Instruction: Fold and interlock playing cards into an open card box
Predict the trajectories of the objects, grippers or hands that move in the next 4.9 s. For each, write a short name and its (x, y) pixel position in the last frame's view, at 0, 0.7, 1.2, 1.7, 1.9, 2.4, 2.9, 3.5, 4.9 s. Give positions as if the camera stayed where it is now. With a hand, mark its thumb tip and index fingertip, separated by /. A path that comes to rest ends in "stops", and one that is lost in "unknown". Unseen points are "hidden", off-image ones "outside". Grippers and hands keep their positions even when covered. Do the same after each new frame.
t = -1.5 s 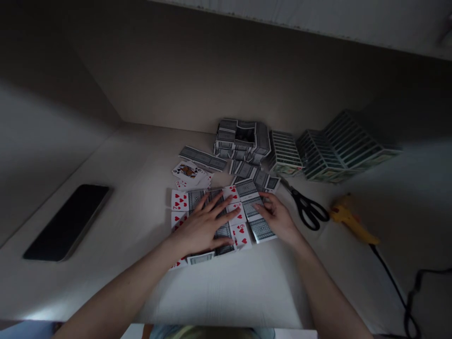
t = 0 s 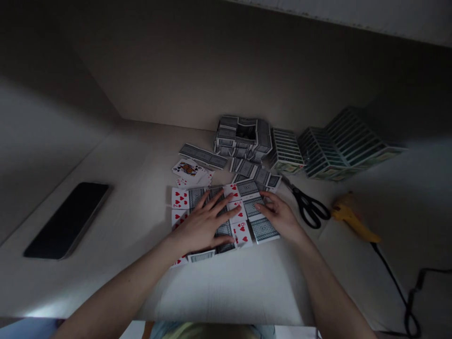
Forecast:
long three-card folded strip: (257, 211) (255, 212) (256, 211) (255, 210) (254, 210) (253, 211) (251, 209) (252, 215) (241, 212)
right hand: (257, 206)/(258, 195) (255, 207)/(256, 194) (256, 205)/(255, 192) (256, 204)/(255, 192) (257, 204)/(255, 192) (254, 206)/(255, 191) (250, 208)/(254, 190) (254, 206)/(253, 193) (242, 205)/(245, 185)

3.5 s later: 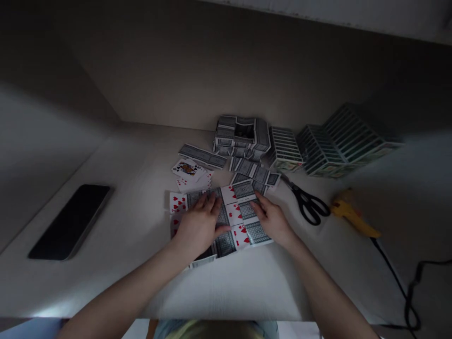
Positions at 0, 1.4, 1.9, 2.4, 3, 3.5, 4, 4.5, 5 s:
large interlocked playing-card panel: (210, 224) (208, 213) (209, 214) (209, 214) (209, 216) (206, 221) (204, 227) (203, 227) (206, 219)
long three-card folded strip: (251, 213) (240, 210) (236, 211) (235, 210) (236, 210) (239, 209) (234, 202) (217, 190) (212, 184)
short two-card folded strip: hidden (252, 186) (252, 186) (252, 186) (252, 186) (254, 188) (259, 193) (263, 184) (266, 188)
left hand: (229, 225)/(222, 200) (232, 232)/(230, 198) (233, 233)/(229, 198) (232, 237)/(230, 197) (222, 238)/(229, 201) (218, 241)/(226, 203) (215, 240)/(219, 201) (214, 233)/(205, 199) (226, 224)/(229, 210)
right hand: (253, 204)/(252, 191) (241, 203)/(244, 183) (235, 206)/(239, 184) (232, 205)/(237, 182) (238, 203)/(237, 188) (253, 197)/(259, 184) (259, 191)/(265, 195) (269, 186)/(269, 192) (275, 186)/(272, 193)

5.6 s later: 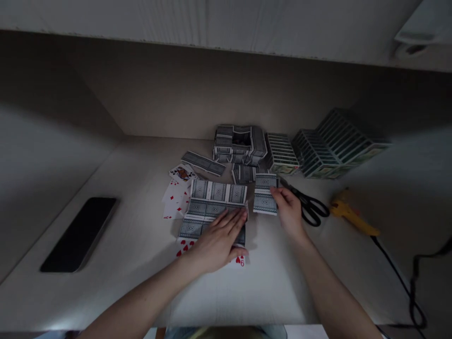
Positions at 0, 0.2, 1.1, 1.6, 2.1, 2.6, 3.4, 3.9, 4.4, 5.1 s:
large interlocked playing-card panel: (213, 225) (209, 225) (201, 225) (207, 226) stops
long three-card folded strip: (219, 192) (212, 191) (203, 192) (206, 192) stops
short two-card folded strip: (266, 194) (266, 193) (262, 198) (262, 207) (258, 210) (261, 209) (263, 210) stops
left hand: (248, 255)/(249, 216) (245, 247)/(244, 215) (235, 231)/(235, 203) (240, 233)/(242, 209) (240, 233)/(242, 210) (241, 234)/(245, 213) unknown
right hand: (273, 190)/(272, 197) (273, 190)/(272, 195) (266, 193)/(267, 196) (265, 199)/(265, 199) (260, 204)/(260, 203) (263, 201)/(261, 199) (265, 202)/(263, 201) (265, 203)/(263, 201) (266, 203)/(263, 202) (264, 206)/(262, 208)

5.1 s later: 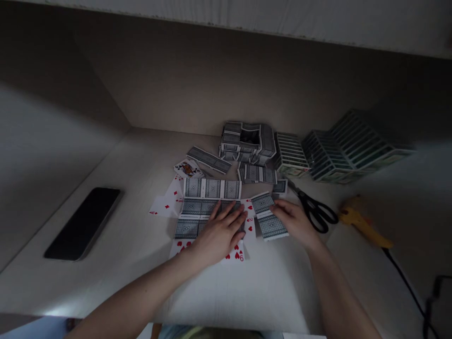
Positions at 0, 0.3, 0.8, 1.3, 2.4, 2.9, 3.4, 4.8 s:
left hand: (245, 235)/(250, 216) (245, 240)/(253, 220) (248, 245)/(255, 225) (248, 244)/(255, 226) (247, 243)/(249, 217) (246, 242)/(249, 217) (247, 243)/(251, 219) (249, 243)/(252, 219)
right hand: (270, 208)/(267, 210) (267, 208)/(268, 213) (264, 212)/(257, 207) (265, 210)/(258, 203) (261, 212)/(259, 207) (259, 209)/(256, 204) (259, 212)/(255, 205) (260, 211)/(255, 208)

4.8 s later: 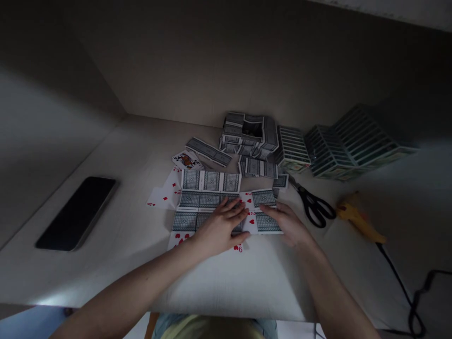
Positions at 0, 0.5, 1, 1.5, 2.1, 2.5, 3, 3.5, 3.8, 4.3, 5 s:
short two-card folded strip: (266, 211) (266, 210) (267, 209) (263, 210) (269, 208) (263, 208) (258, 208) (256, 208) (256, 208) (251, 208) (248, 207)
left hand: (248, 237)/(251, 213) (249, 237)/(250, 214) (248, 235)/(251, 215) (250, 235)/(250, 215) (241, 224)/(245, 206) stops
right hand: (260, 206)/(254, 202) (260, 203)/(256, 200) (260, 202)/(256, 200) (259, 202)/(254, 200) (268, 198)/(275, 183) (262, 200)/(267, 183) (257, 201)/(263, 183) (255, 201)/(260, 183) (254, 202)/(260, 183) (252, 201)/(257, 183) (252, 208)/(252, 181)

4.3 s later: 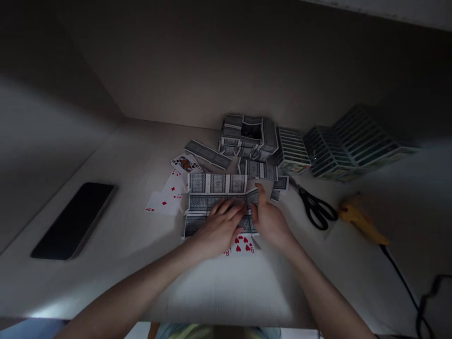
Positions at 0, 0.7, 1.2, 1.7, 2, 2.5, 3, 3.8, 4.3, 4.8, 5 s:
large interlocked playing-card panel: (218, 216) (219, 217) (217, 217) (216, 218) (217, 217) (220, 240) (216, 240) (212, 227) (211, 220) (219, 205) (218, 202)
long three-card folded strip: (218, 184) (219, 183) (216, 184) (215, 185) (216, 184) (251, 209) (253, 219) (250, 231) (248, 238) (247, 235) (233, 238)
short two-card folded strip: (252, 212) (249, 210) (258, 211) (258, 212) (259, 212) (263, 269) (241, 286) (216, 273) (201, 266) (198, 238) (188, 229)
short two-card folded strip: (259, 169) (259, 169) (259, 169) (257, 169) (261, 164) (258, 184) (254, 196) (261, 191) (268, 205) (279, 210) (272, 222)
left hand: (243, 230)/(250, 212) (243, 231)/(251, 212) (245, 231)/(250, 214) (244, 232)/(244, 215) (240, 232)/(233, 206) (242, 241)/(247, 227) (219, 218)/(218, 213) unknown
right hand: (254, 205)/(258, 185) (253, 212)/(253, 184) (259, 191)/(260, 183) (263, 179)/(260, 164) (263, 177)/(266, 161) (249, 193)/(249, 178) (249, 203)/(256, 191) (261, 191)/(263, 191) (265, 204)/(267, 199) (271, 205)/(272, 200) (266, 216)/(272, 209)

